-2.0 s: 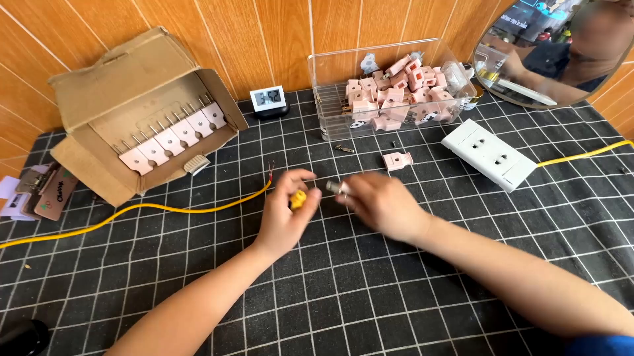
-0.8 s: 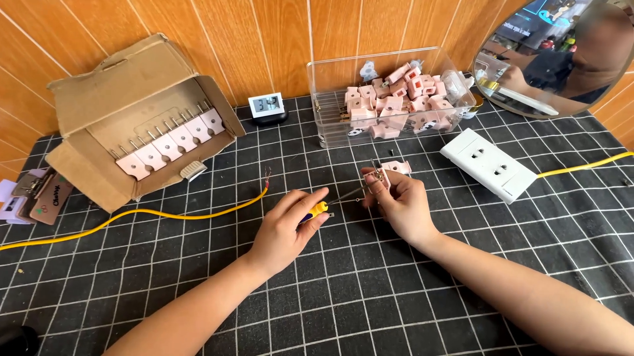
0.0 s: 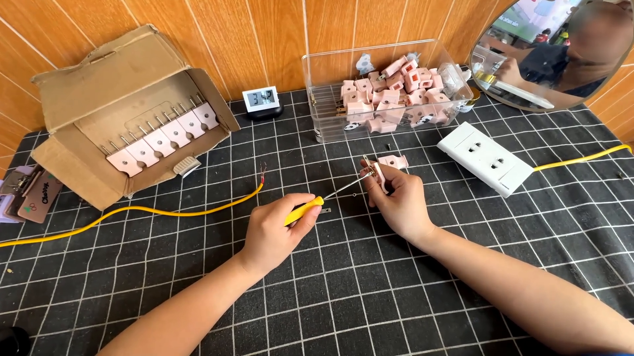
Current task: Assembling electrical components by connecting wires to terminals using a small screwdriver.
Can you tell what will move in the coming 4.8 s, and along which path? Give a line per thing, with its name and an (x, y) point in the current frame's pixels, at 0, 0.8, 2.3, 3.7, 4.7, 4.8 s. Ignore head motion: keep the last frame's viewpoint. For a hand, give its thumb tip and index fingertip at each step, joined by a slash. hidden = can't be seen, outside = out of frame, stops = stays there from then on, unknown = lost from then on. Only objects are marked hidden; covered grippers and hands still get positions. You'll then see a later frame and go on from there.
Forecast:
yellow-handled screwdriver: (315, 203) (314, 198) (311, 199) (306, 241) (306, 235) (301, 223)
pink plug body with prongs: (376, 173) (372, 179) (372, 178) (345, 223) (350, 227) (351, 219)
metal plug prong: (325, 211) (325, 211) (325, 211) (330, 220) (338, 214) (341, 207)
left hand: (318, 208)/(314, 197) (313, 205)/(320, 202) (309, 202)/(318, 187) (328, 220)/(333, 220) (325, 216)/(333, 210) (320, 217)/(327, 201)
right hand: (365, 174)/(363, 183) (367, 183)/(367, 180) (362, 180)/(365, 196) (338, 219)/(344, 241) (340, 227)/(349, 247) (342, 217)/(347, 237)

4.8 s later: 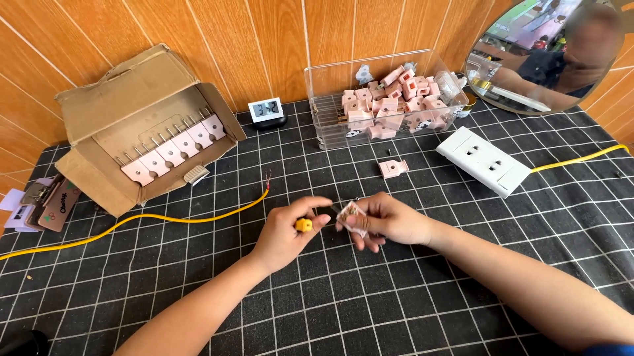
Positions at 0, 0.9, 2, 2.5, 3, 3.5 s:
yellow-handled screwdriver: (306, 225) (313, 198) stops
pink plug body with prongs: (353, 220) (374, 171) (372, 178) stops
metal plug prong: (343, 209) (367, 158) (362, 166) stops
left hand: (324, 219)/(330, 204) (315, 205)/(316, 191) (310, 207)/(318, 198) (311, 202)/(318, 194) stops
right hand: (344, 218)/(350, 237) (366, 168)/(361, 189) (366, 181)/(372, 196) (364, 185)/(371, 199) stops

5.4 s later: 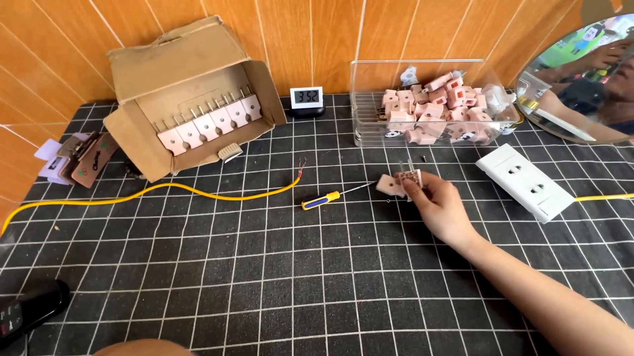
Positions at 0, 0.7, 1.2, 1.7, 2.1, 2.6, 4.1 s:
pink plug body with prongs: (409, 179) (399, 202) (396, 203) (376, 227) (384, 225) (433, 164) (382, 196)
pink plug cover: (390, 185) (371, 200) (356, 212) (369, 227) (374, 233) (429, 164) (379, 197)
right hand: (403, 179)/(399, 188) (394, 196)/(378, 203) (390, 200)/(378, 206) (389, 215)/(362, 221) (384, 226)/(362, 225) (424, 172)/(430, 162) (383, 209)/(379, 194)

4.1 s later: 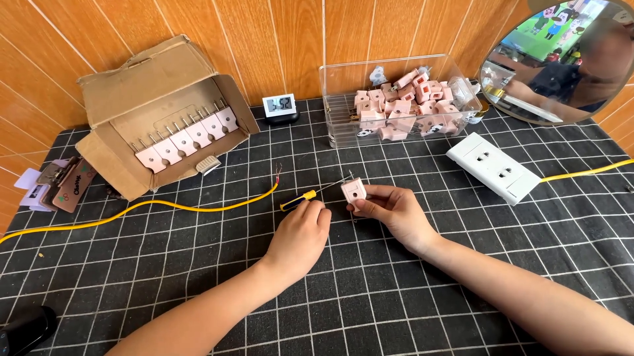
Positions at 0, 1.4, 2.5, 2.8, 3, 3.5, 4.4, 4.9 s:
yellow-handled screwdriver: (310, 195) (310, 195) (310, 195) (310, 195) (310, 195) (312, 193) (319, 194) (328, 200)
pink plug body with prongs: (355, 191) (343, 211) (351, 225) (350, 221) (345, 215) (359, 193) stops
pink plug cover: (354, 192) (341, 211) (348, 226) (347, 222) (345, 216) (359, 194) stops
left hand: (320, 219)/(322, 220) (346, 223)/(326, 176) (350, 232)/(340, 190) (348, 227)/(338, 191) (347, 222)/(337, 189) (296, 216)/(302, 193) (307, 206)/(303, 193) (321, 212)/(321, 209)
right hand: (355, 203)/(352, 190) (343, 226)/(339, 211) (355, 213)/(352, 215) (353, 208)/(347, 220) (349, 214)/(340, 215) (359, 199)/(354, 195) stops

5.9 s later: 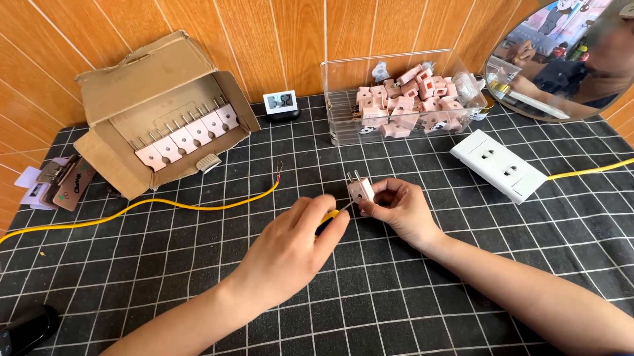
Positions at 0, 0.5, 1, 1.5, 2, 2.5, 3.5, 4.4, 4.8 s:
left hand: (323, 227)/(339, 212) (337, 226)/(322, 216) (338, 225)/(323, 221) (332, 231)/(331, 230) (333, 227)/(328, 219) (325, 227)/(322, 214) (336, 231)/(320, 225) (333, 229)/(346, 208) (333, 233)/(343, 212)

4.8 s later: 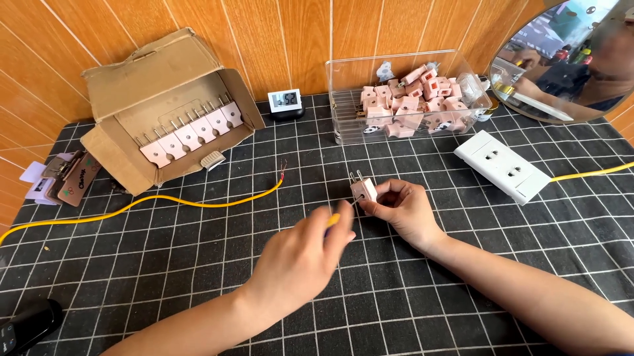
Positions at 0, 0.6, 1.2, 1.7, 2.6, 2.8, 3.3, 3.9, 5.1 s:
yellow-handled screwdriver: (334, 220) (332, 222) (339, 218) (340, 215) (338, 212) (335, 211) (338, 207) stops
left hand: (338, 230)/(347, 210) (340, 230)/(350, 208) (340, 230)/(353, 211) (334, 226)/(350, 215) (334, 223)/(341, 214) (334, 225)/(333, 202) (334, 221)/(339, 209) (335, 220)/(341, 215) (336, 222)/(344, 216)

